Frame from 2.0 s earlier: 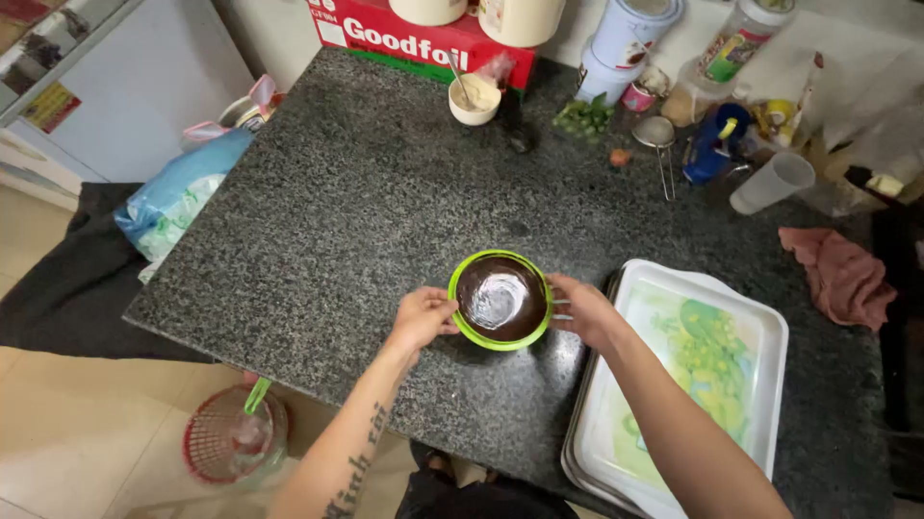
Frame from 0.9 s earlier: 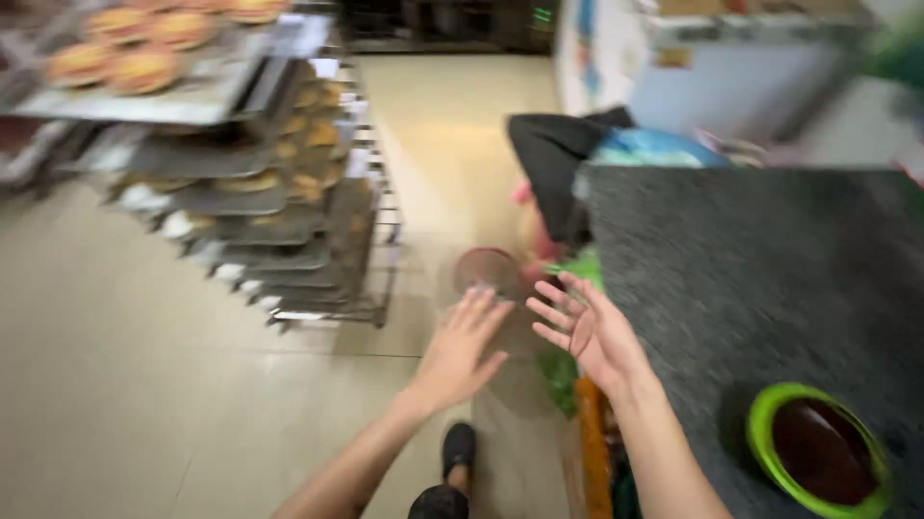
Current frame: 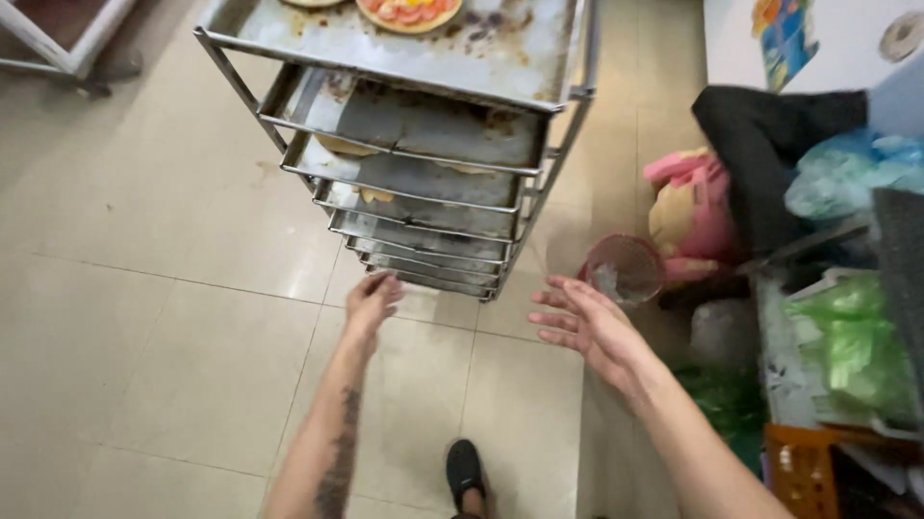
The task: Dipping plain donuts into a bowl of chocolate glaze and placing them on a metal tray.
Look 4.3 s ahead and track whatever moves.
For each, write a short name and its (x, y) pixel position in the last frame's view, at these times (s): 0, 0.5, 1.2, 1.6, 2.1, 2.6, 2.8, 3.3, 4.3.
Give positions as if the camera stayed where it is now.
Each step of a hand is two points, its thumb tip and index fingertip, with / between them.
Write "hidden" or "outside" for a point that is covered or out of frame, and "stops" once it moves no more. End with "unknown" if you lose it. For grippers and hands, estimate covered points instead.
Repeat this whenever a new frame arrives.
newspaper-lined metal tray: (419, 251) (410, 254) (461, 281) (512, 345) (617, 325) (802, 265) (846, 258) (864, 244) outside
ring donut: hidden hidden (503, 285) (550, 362) (649, 357) (883, 318) (922, 303) (906, 282) outside
ring donut: hidden hidden (421, 271) (455, 333) (555, 285) (788, 209) (837, 209) (852, 207) outside
ring donut: hidden hidden (542, 251) (582, 318) (682, 326) (886, 338) outside outside outside
left hand: (389, 281)/(392, 275) (397, 243)/(390, 240) (381, 366)/(400, 381) (403, 455)/(422, 472) (444, 355)/(445, 385) (711, 200)/(679, 235) (776, 186)/(745, 208) (805, 173)/(777, 194) outside
right hand: (570, 280)/(547, 277) (511, 272)/(502, 275) (576, 274)/(567, 261) (650, 344)/(651, 349) (839, 408)/(825, 414) outside outside outside outside

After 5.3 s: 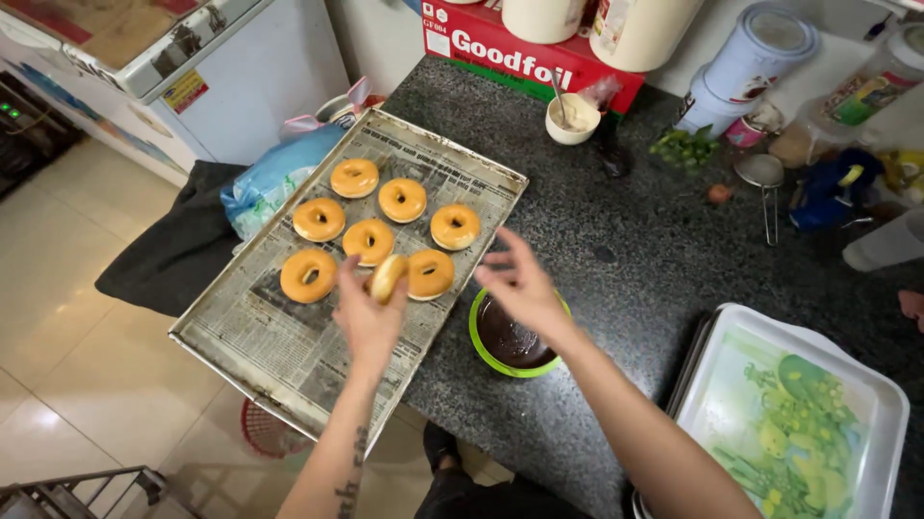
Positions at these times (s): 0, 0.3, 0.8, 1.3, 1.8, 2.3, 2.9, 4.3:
ring donut: (387, 278) (476, 280) (555, 295) (542, 299) (553, 326) (551, 332) (551, 335) (541, 317)
left hand: (403, 282)/(355, 259) (491, 309)/(453, 249) (569, 352)/(548, 296) (549, 335)/(533, 299) (550, 356)/(542, 330) (547, 361)/(537, 338) (549, 362)/(537, 343) (538, 337)/(524, 320)
right hand: (481, 271)/(504, 228) (487, 285)/(484, 244) (586, 259)/(531, 269) (623, 262)/(585, 276) (653, 282)/(625, 292) (653, 290)/(629, 301) (655, 292)/(630, 301) (658, 297)/(633, 304)

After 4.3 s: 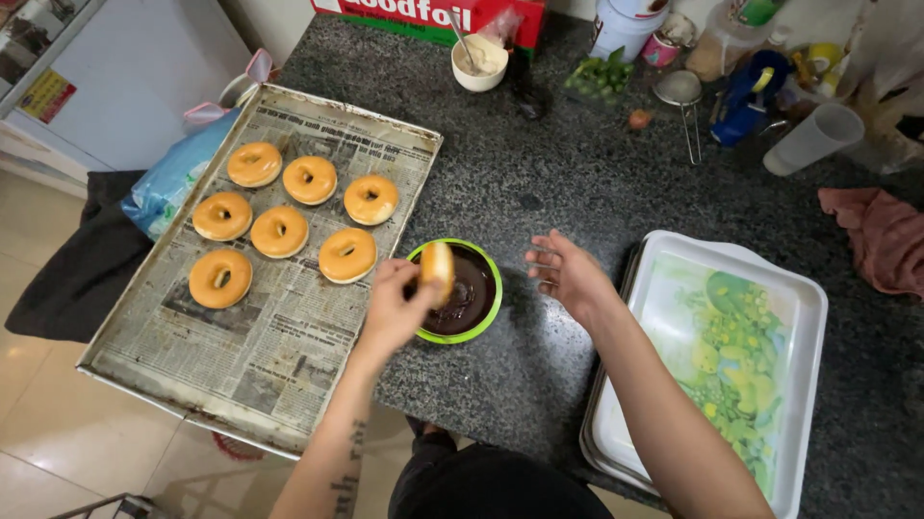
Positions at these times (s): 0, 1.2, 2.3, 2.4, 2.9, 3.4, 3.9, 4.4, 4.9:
ring donut: (436, 271) (440, 268) (453, 283) (451, 274) (446, 270) (443, 275) (404, 270) (406, 264) (441, 285)
left hand: (437, 291)/(425, 276) (448, 299)/(438, 275) (457, 312)/(446, 291) (457, 307)/(447, 284) (460, 297)/(443, 271) (459, 298)/(440, 274) (370, 275)/(405, 251) (383, 274)/(408, 261) (458, 312)/(438, 291)
right hand: (554, 234)/(534, 245) (534, 233)/(520, 234) (537, 234)/(522, 235) (537, 233)/(523, 233) (538, 233)/(524, 235) (540, 231)/(526, 232) (475, 259)/(460, 249) (484, 250)/(467, 239) (536, 240)/(523, 237)

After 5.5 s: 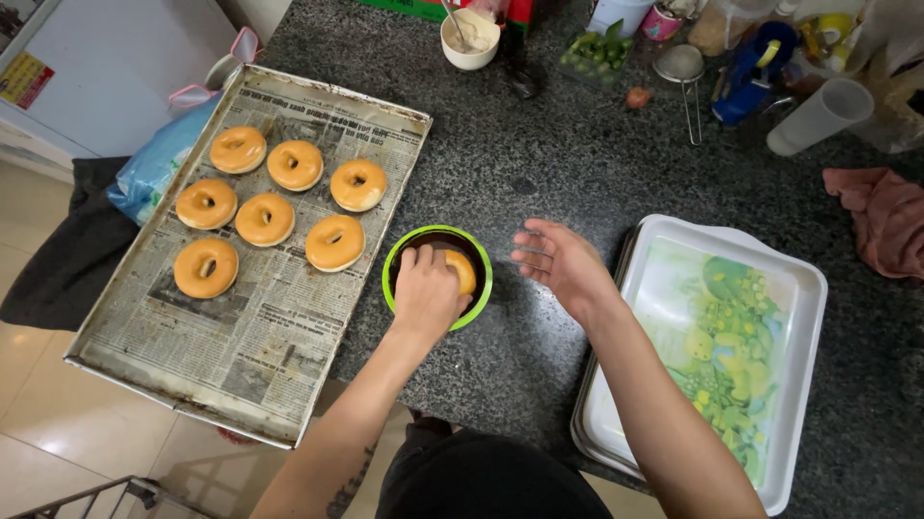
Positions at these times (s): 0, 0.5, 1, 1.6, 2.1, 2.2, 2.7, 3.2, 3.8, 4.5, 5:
ring donut: (449, 274) (434, 264) (428, 265) (370, 278) (238, 324) (233, 334) (256, 336) (267, 331) stops
ring donut: (205, 267) (205, 267) (205, 267) (205, 267) (205, 267) (205, 267) (205, 267) (220, 276) (326, 218) (442, 228) (438, 281)
left hand: (464, 300)/(444, 278) (455, 283)/(430, 266) (439, 281)/(417, 269) (334, 281)/(366, 259) (173, 340)/(215, 328) (161, 347)/(214, 341) (194, 335)/(233, 347) (188, 276)/(165, 279) (299, 258)/(253, 224) (457, 268)/(429, 240) (453, 312)/(437, 290)
right hand: (543, 225)/(529, 224) (534, 223)/(520, 225) (536, 221)/(523, 224) (430, 266)/(408, 253) (291, 295)/(275, 290) (283, 307)/(267, 303) (306, 311)/(293, 308) (315, 265)/(302, 262) (323, 205)/(297, 210) (473, 228)/(462, 197) (535, 230)/(524, 230)

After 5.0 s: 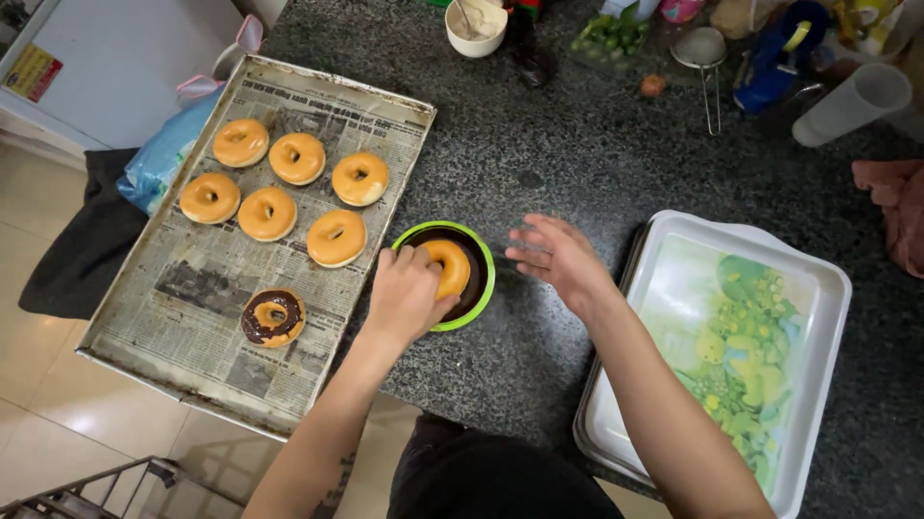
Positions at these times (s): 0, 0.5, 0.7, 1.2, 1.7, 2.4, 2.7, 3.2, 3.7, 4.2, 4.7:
ring donut: (442, 268) (447, 271) (445, 271) (445, 270) (447, 254) (442, 257) (438, 258) (404, 259) (381, 258) (230, 268) (201, 291)
left hand: (453, 300)/(438, 278) (454, 305)/(437, 277) (455, 302)/(435, 277) (456, 300)/(438, 281) (458, 289)/(440, 271) (460, 288)/(439, 265) (449, 280)/(428, 265) (364, 261)/(399, 238) (339, 262)/(357, 243) (168, 285)/(203, 277) (145, 309)/(178, 306)
right hand: (539, 218)/(528, 218) (540, 222)/(529, 224) (541, 222)/(532, 224) (542, 223)/(532, 225) (546, 225)/(534, 226) (552, 229)/(539, 229) (551, 228)/(537, 229) (487, 249)/(471, 236) (435, 257)/(415, 235) (274, 250)/(255, 238) (233, 259)/(226, 260)

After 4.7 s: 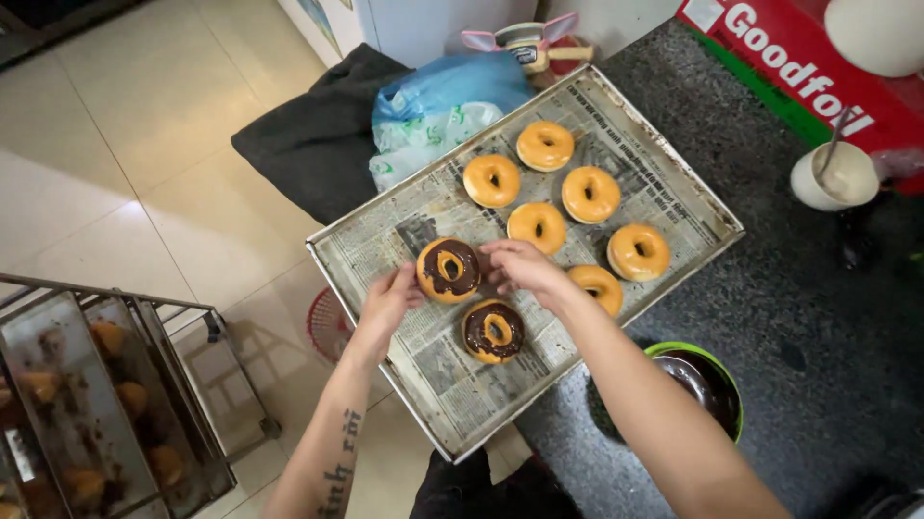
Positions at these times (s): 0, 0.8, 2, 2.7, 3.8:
ring donut: (593, 291) (591, 287) (759, 379) (700, 389) (694, 393)
left hand: (408, 264)/(423, 271) (465, 263)/(464, 253) (806, 433)/(779, 405) (727, 443)/(721, 408) (719, 446)/(712, 413)
right hand: (493, 258)/(479, 251) (579, 319)/(589, 251) (873, 423)/(834, 361) (865, 417)/(837, 405) (872, 429)/(840, 415)

